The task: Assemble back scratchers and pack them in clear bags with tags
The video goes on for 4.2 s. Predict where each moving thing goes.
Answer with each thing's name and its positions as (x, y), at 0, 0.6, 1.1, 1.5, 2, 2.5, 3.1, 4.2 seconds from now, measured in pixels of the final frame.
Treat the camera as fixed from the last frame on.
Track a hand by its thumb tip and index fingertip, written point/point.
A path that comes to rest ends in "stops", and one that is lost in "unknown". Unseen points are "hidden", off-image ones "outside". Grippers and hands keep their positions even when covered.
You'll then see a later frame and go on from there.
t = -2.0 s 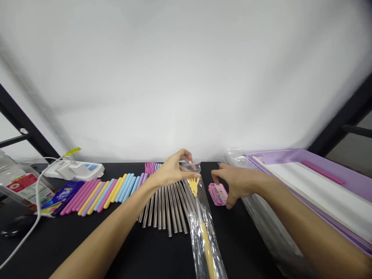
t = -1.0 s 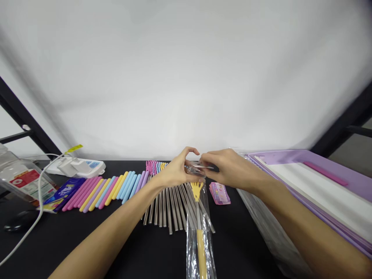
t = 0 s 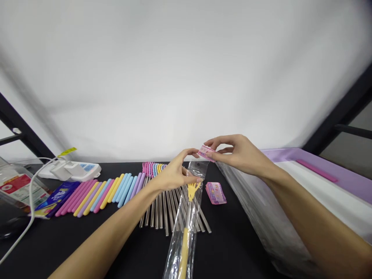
yellow back scratcher in clear bag: (186, 229) (185, 227) (189, 227) (190, 223) (219, 183) (313, 169) (305, 197) (312, 199)
pink paper tag: (206, 152) (203, 160) (201, 165) (198, 162) (177, 142) (264, 126) (257, 155) (266, 159)
left hand: (203, 181)/(201, 151) (206, 178)/(199, 147) (206, 178)/(197, 151) (203, 174)/(193, 151) (189, 146)/(175, 136) (256, 171)/(260, 165) (274, 195)/(274, 192) unknown
right hand: (207, 155)/(211, 158) (204, 162)/(202, 153) (202, 160)/(203, 159) (201, 159)/(205, 154) (206, 172)/(214, 167) (290, 160)/(292, 155) (290, 186)/(288, 179) (232, 198)/(230, 202)

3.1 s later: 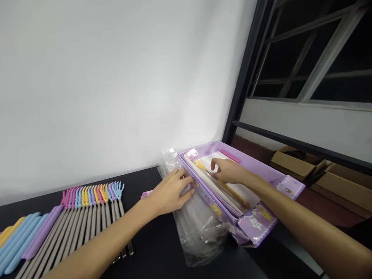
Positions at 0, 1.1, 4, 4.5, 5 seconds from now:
yellow back scratcher in clear bag: (221, 183) (213, 185) stops
right hand: (213, 176)/(213, 170) (142, 214)/(141, 218) (140, 225)/(143, 231) (135, 228)/(137, 233) (116, 197)/(120, 204)

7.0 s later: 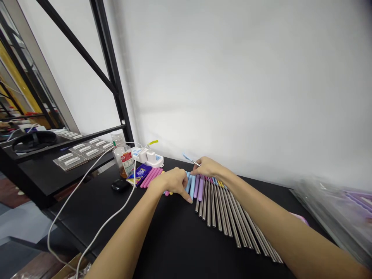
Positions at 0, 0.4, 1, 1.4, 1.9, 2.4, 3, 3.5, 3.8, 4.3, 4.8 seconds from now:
telescopic metal rod with blue claw: (197, 164) (236, 153) (249, 164) (251, 165) (281, 180) (345, 197) (349, 203) (348, 214) (291, 186) (301, 205) (305, 206)
light blue handle grip: (192, 186) (216, 168) (230, 180) (231, 181) (252, 183) (271, 207) (268, 204) (290, 221) (258, 194) (268, 203) (270, 206)
left hand: (192, 204)/(180, 192) (204, 185)/(194, 182) (196, 184)/(198, 181) (196, 185)/(198, 186) (253, 185)/(252, 185) (269, 209)/(268, 199) (268, 206)/(265, 198) (294, 214)/(294, 228) (263, 196)/(259, 192) (259, 200)/(265, 199) (280, 208)/(263, 218)
right hand: (192, 175)/(195, 173) (218, 154)/(221, 156) (230, 164)/(232, 166) (230, 165)/(232, 167) (257, 171)/(254, 173) (367, 192)/(352, 189) (365, 199)/(354, 199) (333, 209)/(326, 207) (353, 194)/(333, 191) (317, 198)/(308, 204) (322, 203)/(309, 202)

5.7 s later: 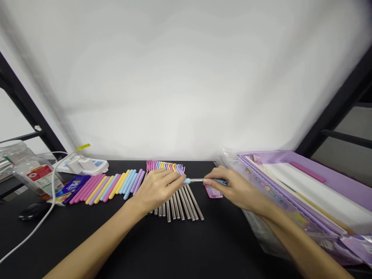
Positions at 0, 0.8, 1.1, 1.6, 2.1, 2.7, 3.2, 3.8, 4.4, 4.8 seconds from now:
telescopic metal rod with blue claw: (199, 180) (194, 182) (200, 171) (196, 159) (188, 158) (177, 161) (193, 155) (189, 159) (192, 162) (195, 155)
light blue handle grip: (178, 181) (176, 182) (147, 169) (132, 153) (83, 151) (79, 148) (114, 158) (151, 160) (173, 164) (151, 150)
left hand: (184, 182)/(186, 179) (189, 183)/(184, 183) (176, 173)/(174, 173) (172, 161)/(178, 156) (175, 156)/(173, 159) (190, 161)/(186, 164) (176, 156)/(173, 159) (179, 162)/(176, 164) (187, 166)/(184, 166) (170, 153)/(169, 153)
right hand: (206, 180)/(204, 185) (200, 180)/(197, 182) (215, 174)/(213, 171) (207, 163)/(222, 172) (223, 162)/(239, 171) (218, 167)/(227, 174) (217, 156)/(227, 160) (198, 164)/(202, 165) (196, 165)/(201, 166) (206, 159)/(210, 162)

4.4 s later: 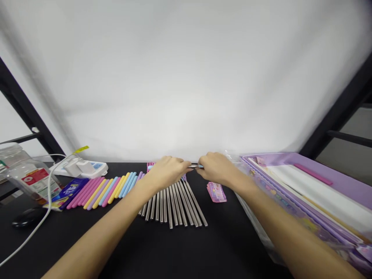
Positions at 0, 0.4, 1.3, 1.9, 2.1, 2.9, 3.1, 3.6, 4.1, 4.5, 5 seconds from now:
telescopic metal rod with blue claw: (194, 165) (197, 158) (183, 154) (170, 152) (170, 153) (196, 158) (206, 153) (211, 158) (210, 161) (195, 158) (189, 152)
light blue handle grip: (174, 167) (152, 153) (84, 146) (48, 146) (57, 144) (133, 160) (151, 151) (166, 156) (188, 162) (144, 160) (106, 154)
left hand: (189, 170)/(186, 169) (171, 156)/(170, 156) (168, 153)/(166, 152) (181, 154)/(177, 156) (174, 152)/(172, 154) (172, 158)/(168, 160) (167, 155)/(162, 156) (168, 156)/(165, 158) (182, 163)/(184, 161) (174, 158)/(176, 153) (168, 150)/(164, 151)
right hand: (198, 168)/(203, 169) (208, 162)/(213, 165) (212, 156)/(223, 165) (213, 160)/(222, 162) (213, 162)/(223, 163) (213, 158)/(219, 162) (217, 156)/(223, 161) (212, 158)/(217, 160) (201, 161)/(206, 165) (209, 158)/(212, 162) (222, 149)/(228, 155)

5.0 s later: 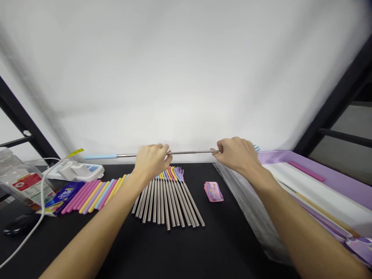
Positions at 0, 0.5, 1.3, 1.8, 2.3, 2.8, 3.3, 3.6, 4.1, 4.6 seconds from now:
telescopic metal rod with blue claw: (186, 152) (205, 150) (198, 158) (203, 164) (202, 166) (203, 166) (210, 169) (208, 170) (200, 159) (224, 145)
light blue handle grip: (101, 157) (141, 151) (177, 159) (181, 167) (180, 169) (181, 169) (191, 180) (187, 183) (183, 187) (251, 171)
long clear plastic bag: hidden hidden hidden hidden (256, 203) (256, 197) (253, 190) (232, 179) (223, 195) (216, 195)
left hand: (164, 151)/(160, 152) (155, 148)/(152, 151) (180, 163)/(178, 163) (193, 170)/(200, 166) (193, 171)/(200, 167) (193, 171)/(199, 168) (211, 179)/(217, 179) (208, 179)/(213, 181) (204, 172)/(205, 170) (205, 172)/(200, 170)
right hand: (218, 149)/(225, 155) (224, 152)/(229, 157) (205, 159)/(212, 164) (231, 165)/(239, 167) (241, 178)/(249, 177) (250, 174)/(254, 176) (224, 156)/(235, 161) (205, 144)/(206, 156) (200, 163)/(195, 164) (218, 145)/(222, 149)

